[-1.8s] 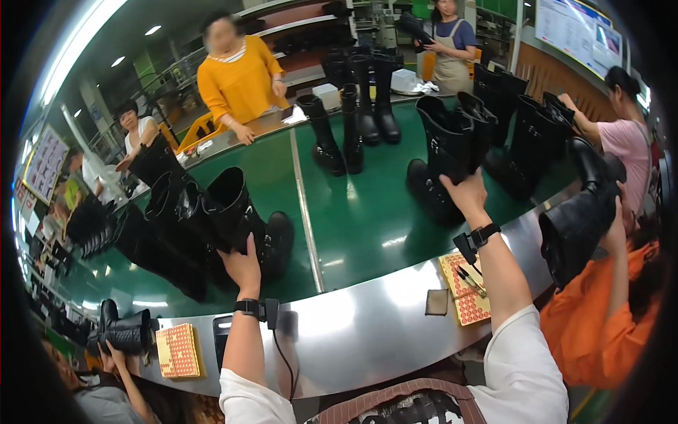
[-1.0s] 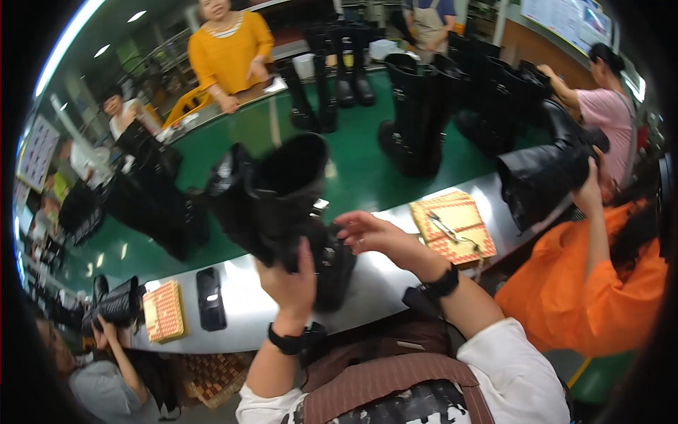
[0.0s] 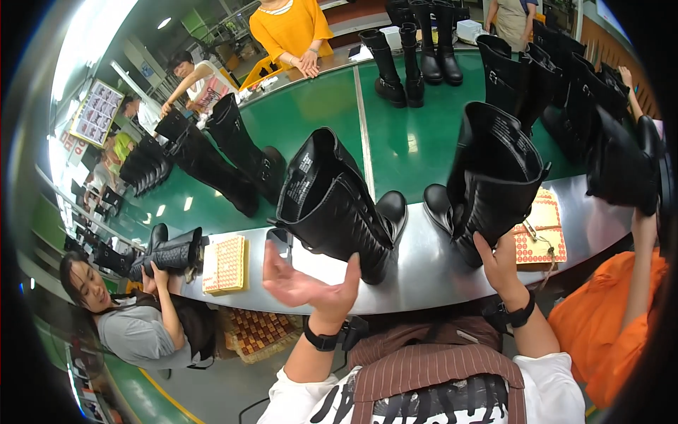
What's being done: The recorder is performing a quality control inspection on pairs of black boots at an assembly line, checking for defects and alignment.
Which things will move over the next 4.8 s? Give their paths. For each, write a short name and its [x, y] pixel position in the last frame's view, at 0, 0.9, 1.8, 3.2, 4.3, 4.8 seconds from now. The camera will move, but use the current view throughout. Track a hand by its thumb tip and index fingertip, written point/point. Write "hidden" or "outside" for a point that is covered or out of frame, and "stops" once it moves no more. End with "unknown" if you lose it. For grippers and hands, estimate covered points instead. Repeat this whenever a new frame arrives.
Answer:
black quilted tall boot: [339, 210] [336, 251] [314, 225] [236, 269] [275, 208] [286, 240]
black quilted tall boot: [485, 185] [488, 190] [488, 190] [486, 208] [264, 225] [319, 228]
black tall boot with red sticker: [412, 66] [412, 66] [412, 66] [412, 66] [412, 66] [399, 48]
left hand: [358, 253]/[270, 254] [321, 344]/[326, 324] [365, 284]/[355, 269] outside [296, 258]/[284, 253] [326, 265]/[295, 258]
right hand: [480, 236]/[488, 215] [384, 232]/[367, 216] [366, 268]/[371, 284] [495, 238]/[506, 220] [377, 105]/[388, 84] [389, 57]/[405, 63]

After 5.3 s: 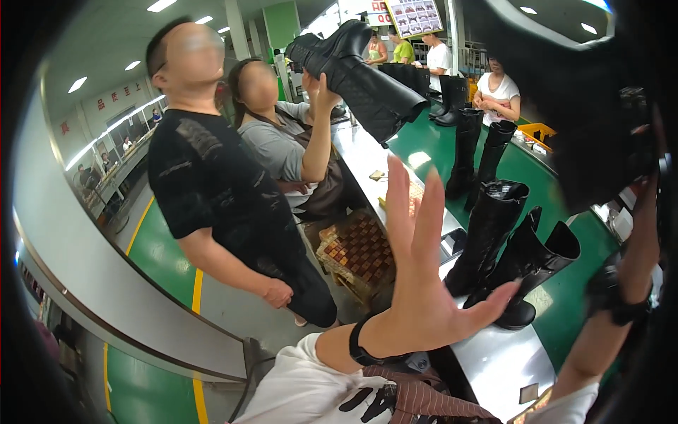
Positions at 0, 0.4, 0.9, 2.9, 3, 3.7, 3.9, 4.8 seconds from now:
black quilted tall boot: [487, 235] [487, 235] [487, 235] [487, 235] [487, 235] [487, 235] [487, 235] [449, 205]
black quilted tall boot: [540, 234] [358, 210] [329, 235] [301, 224] [298, 227] [263, 190] stops
black tall boot with red sticker: [577, 117] [428, 192] [478, 216] [440, 182] [438, 185] [323, 214] stops
left hand: [501, 274]/[426, 174] [348, 233]/[361, 219] [369, 229]/[398, 221] [404, 247]/[411, 232] [397, 236]/[408, 223] [385, 251]/[393, 253] [408, 252]/[410, 247] [485, 234]/[479, 227]
right hand: [649, 140]/[645, 112] [406, 293]/[406, 243] [471, 237]/[490, 210] [416, 211]/[449, 175] [413, 208]/[444, 172] [413, 272]/[413, 262] [456, 271]/[461, 248] [535, 327]/[547, 315]

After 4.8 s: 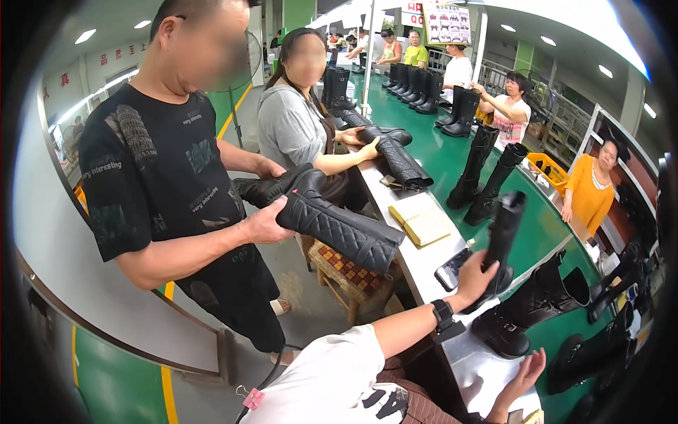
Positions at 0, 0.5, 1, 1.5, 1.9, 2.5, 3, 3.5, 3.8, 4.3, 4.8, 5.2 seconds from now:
black quilted tall boot: [500, 244] [549, 289] [556, 306] [536, 309] [530, 308] [531, 294] [526, 298] [522, 303] [509, 307] [513, 306] stops
black quilted tall boot: [530, 305] [545, 328] [547, 374] [547, 364] [549, 364] [542, 383] [538, 381] [529, 372] stops
left hand: [496, 263]/[489, 254] [517, 320]/[526, 299] [512, 349]/[523, 326] [486, 360]/[493, 327] [481, 361]/[484, 338] [501, 329]/[508, 328] unknown
right hand: [527, 357]/[539, 347] [532, 323]/[524, 313] [528, 350]/[534, 342] [492, 397]/[527, 385] [490, 383]/[509, 378] [515, 390]/[516, 371] [512, 382]/[514, 363] [506, 372]/[498, 361] [513, 363]/[518, 355] [524, 363]/[526, 361] [515, 357]/[526, 348] [514, 348]/[518, 347]

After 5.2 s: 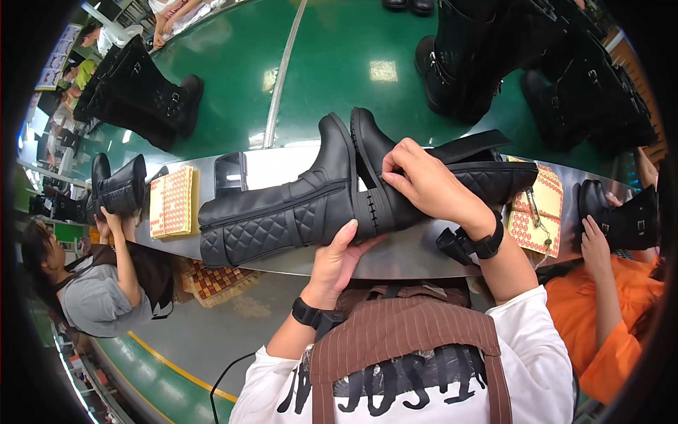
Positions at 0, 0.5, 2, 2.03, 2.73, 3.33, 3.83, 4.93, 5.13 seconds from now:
black quilted tall boot: [286, 214] hidden [217, 271] [217, 270] [257, 191] [259, 215] stops
black quilted tall boot: [443, 178] [441, 180] [486, 204] [486, 209] [457, 144] [431, 157] [462, 160] [497, 168] [504, 171]
right hand: [387, 181]/[392, 171] [398, 171]/[393, 162] [408, 240]/[412, 200] [402, 246]/[410, 201] [418, 232]/[429, 191] [430, 239]/[436, 206] [431, 234]/[436, 209] [458, 249]/[481, 174] [438, 237]/[444, 212]

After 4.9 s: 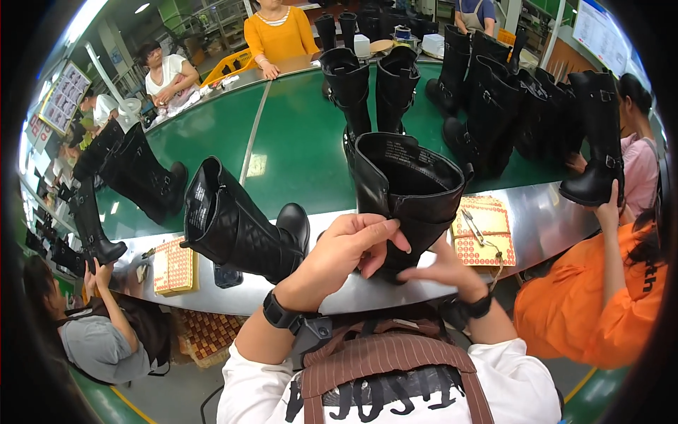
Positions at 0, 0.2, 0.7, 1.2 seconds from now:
black quilted tall boot: [244, 228] [244, 228] [244, 228] [245, 246]
black quilted tall boot: [405, 201] [409, 201] [400, 208] [417, 217]
left hand: [394, 219]/[402, 249] [384, 208]/[392, 244] [288, 296]/[267, 299] [289, 261]/[304, 250]
right hand: [397, 271]/[405, 212] [386, 270]/[388, 250] [387, 284]/[382, 253] [390, 248]/[376, 237]

